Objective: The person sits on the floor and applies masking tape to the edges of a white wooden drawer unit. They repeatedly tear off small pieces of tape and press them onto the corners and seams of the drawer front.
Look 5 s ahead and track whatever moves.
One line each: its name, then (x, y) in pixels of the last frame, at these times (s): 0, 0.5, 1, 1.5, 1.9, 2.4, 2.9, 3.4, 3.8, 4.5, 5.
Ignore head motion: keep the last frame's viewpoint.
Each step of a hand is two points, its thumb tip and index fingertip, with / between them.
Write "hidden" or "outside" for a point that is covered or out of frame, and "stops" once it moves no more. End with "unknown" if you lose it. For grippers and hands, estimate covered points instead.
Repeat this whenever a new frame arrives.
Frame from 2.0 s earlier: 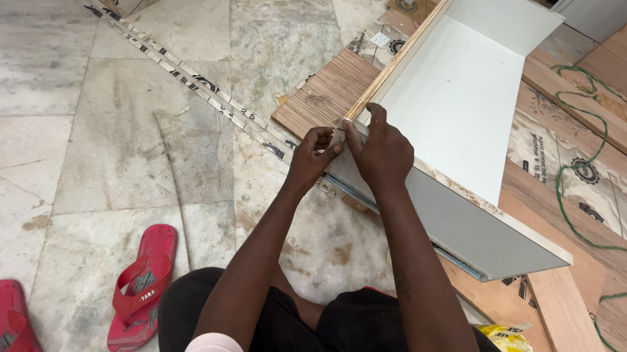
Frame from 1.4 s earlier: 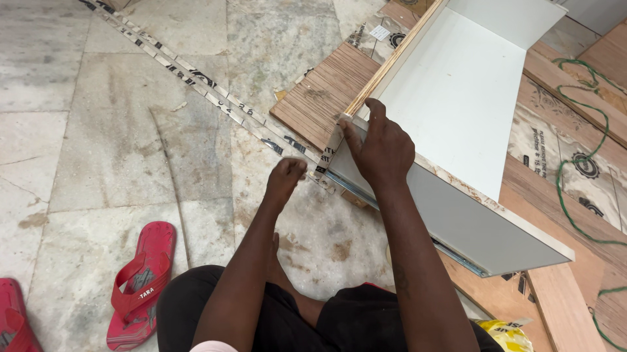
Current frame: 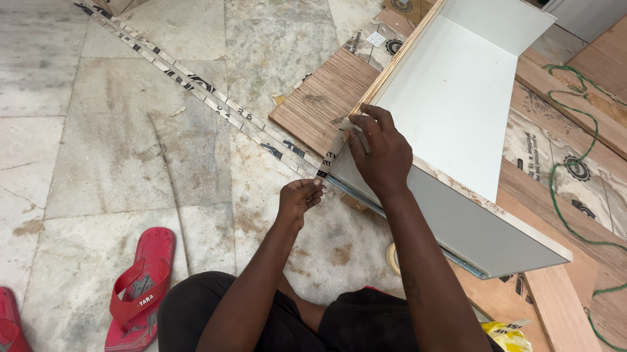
left hand: (320, 181)/(318, 184) (318, 181)/(317, 184) (313, 180)/(316, 184) (310, 179)/(318, 184) (301, 176)/(319, 185) (316, 181)/(318, 182) (316, 181)/(317, 182) (316, 180)/(316, 181) (316, 180)/(317, 181) (318, 180)/(319, 181) (308, 188)/(315, 189)
right hand: (349, 135)/(353, 120) (348, 132)/(352, 121) (349, 136)/(354, 117) (349, 136)/(354, 120) (349, 136)/(354, 120) (348, 135)/(356, 122) (349, 134)/(355, 123) (349, 134)/(356, 122) (350, 135)/(356, 123) (352, 134)/(358, 123) (371, 158)/(391, 135)

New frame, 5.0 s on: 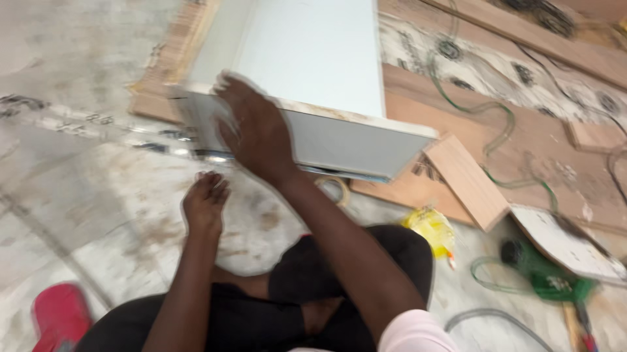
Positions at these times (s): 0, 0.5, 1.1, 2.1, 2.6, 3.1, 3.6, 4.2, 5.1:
roll of masking tape: (331, 192) (331, 192) (319, 190) (270, 224) (234, 238) (234, 271) stops
left hand: (202, 176)/(213, 174) (330, 240)/(325, 224) (329, 221)/(323, 209) (276, 245)/(236, 200) (256, 255)/(250, 211) (249, 220)/(252, 200) (264, 196)/(278, 196) (242, 194)/(252, 174) (288, 231)/(292, 203)
right hand: (220, 123)/(221, 90) (344, 179)/(334, 168) (357, 193)/(349, 208) (308, 195)/(306, 220) (296, 196)/(299, 205) (270, 219)/(263, 190) (267, 235)/(261, 197) (279, 192)/(276, 170) (295, 157)/(284, 187)

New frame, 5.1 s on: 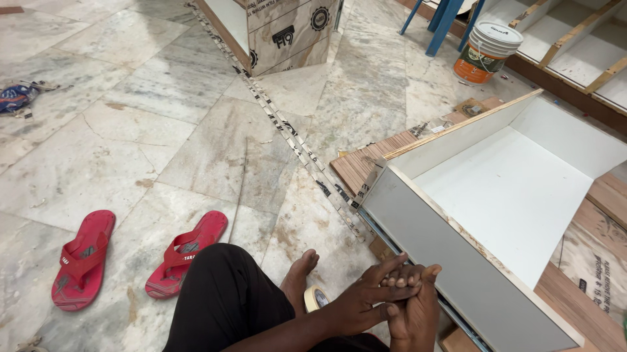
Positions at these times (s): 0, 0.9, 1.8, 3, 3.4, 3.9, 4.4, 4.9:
roll of masking tape: (316, 301) (316, 301) (316, 301) (343, 303) (369, 248) (362, 236) (354, 229) (372, 253)
left hand: (399, 310)/(417, 293) (417, 327)/(441, 311) (407, 311)/(420, 296) (337, 304)/(334, 309) (364, 273)/(369, 255) (358, 252)/(368, 240) (362, 272)/(365, 230) (340, 238)/(343, 231)
right hand: (439, 267)/(413, 281) (462, 296)/(434, 300) (419, 277)/(404, 280) (387, 282)/(381, 291) (381, 273)/(373, 266) (376, 255)/(376, 259) (374, 252)/(366, 250) (387, 283)/(385, 270)

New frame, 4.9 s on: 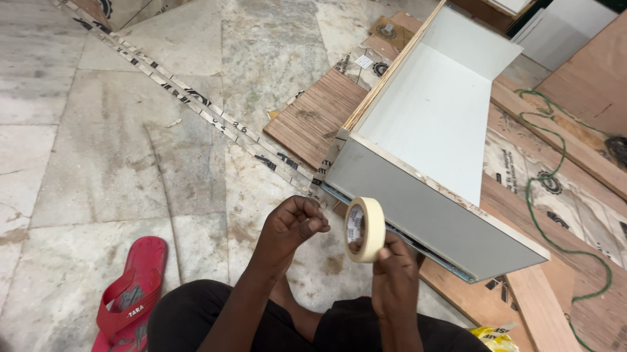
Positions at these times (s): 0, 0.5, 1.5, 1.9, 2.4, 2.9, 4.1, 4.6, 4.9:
roll of masking tape: (363, 230) (354, 233) (334, 220) (319, 211) (333, 227) (337, 225) (330, 214) stops
left hand: (323, 225)/(320, 213) (304, 208)/(307, 214) (335, 229)/(345, 224) (334, 232)/(329, 205) (307, 218)/(333, 218) (324, 228)/(342, 211) (348, 252)/(341, 223) (345, 246)/(340, 220) (346, 246)/(339, 218)
right hand: (379, 250)/(370, 234) (355, 258)/(361, 233) (334, 249)/(349, 217) (360, 239)/(360, 226) (369, 234)/(365, 231) (339, 235)/(337, 244) (350, 237)/(358, 224) (349, 236)/(359, 225) (350, 238)/(361, 230)

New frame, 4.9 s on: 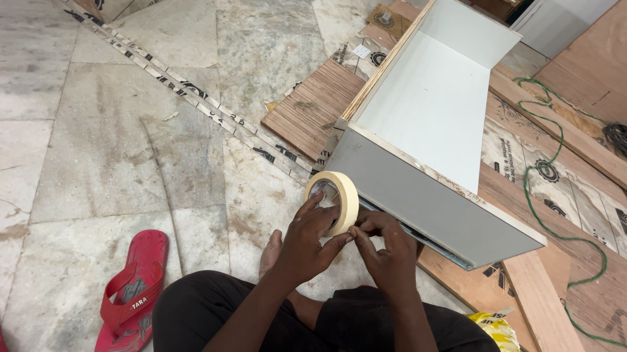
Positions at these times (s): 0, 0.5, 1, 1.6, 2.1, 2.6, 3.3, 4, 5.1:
roll of masking tape: (331, 203) (329, 206) (317, 212) (306, 213) (286, 170) (265, 128) (268, 188) (270, 231) (317, 225)
left hand: (349, 238)/(342, 210) (347, 238)/(340, 212) (351, 242)/(322, 227) (340, 241)/(326, 202) (315, 220)/(315, 206) (310, 154)/(305, 149) (306, 143)/(302, 144) (297, 213)/(302, 194) (303, 200)/(310, 183)
right hand: (352, 230)/(363, 222) (358, 225)/(364, 225) (364, 224)/(372, 210) (338, 221)/(343, 222) (345, 211)/(350, 214) (342, 165)/(348, 159) (344, 156)/(349, 156) (319, 200)/(311, 192) (342, 134)/(342, 114)

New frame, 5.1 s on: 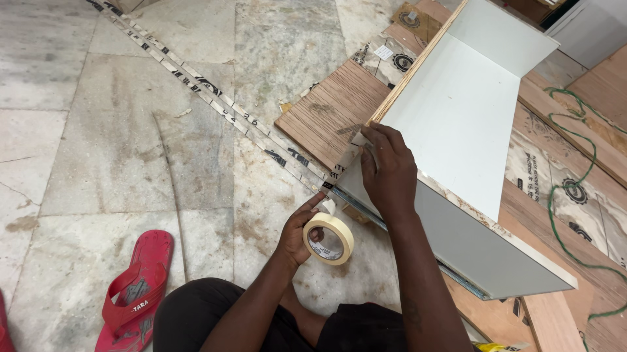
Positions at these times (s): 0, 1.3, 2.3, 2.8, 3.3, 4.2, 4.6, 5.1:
roll of masking tape: (328, 239) (332, 239) (304, 240) hidden hidden (274, 159) stops
left hand: (315, 212)/(324, 194) (319, 213)/(324, 195) (308, 262)/(324, 227) (276, 262)/(288, 240) (294, 210)/(297, 206) (310, 183)/(308, 185) stops
right hand: (363, 151)/(365, 130) (378, 176)/(390, 158) (328, 233)/(323, 230) (319, 245)/(317, 246) (325, 222)/(325, 219) (335, 204)/(335, 204) stops

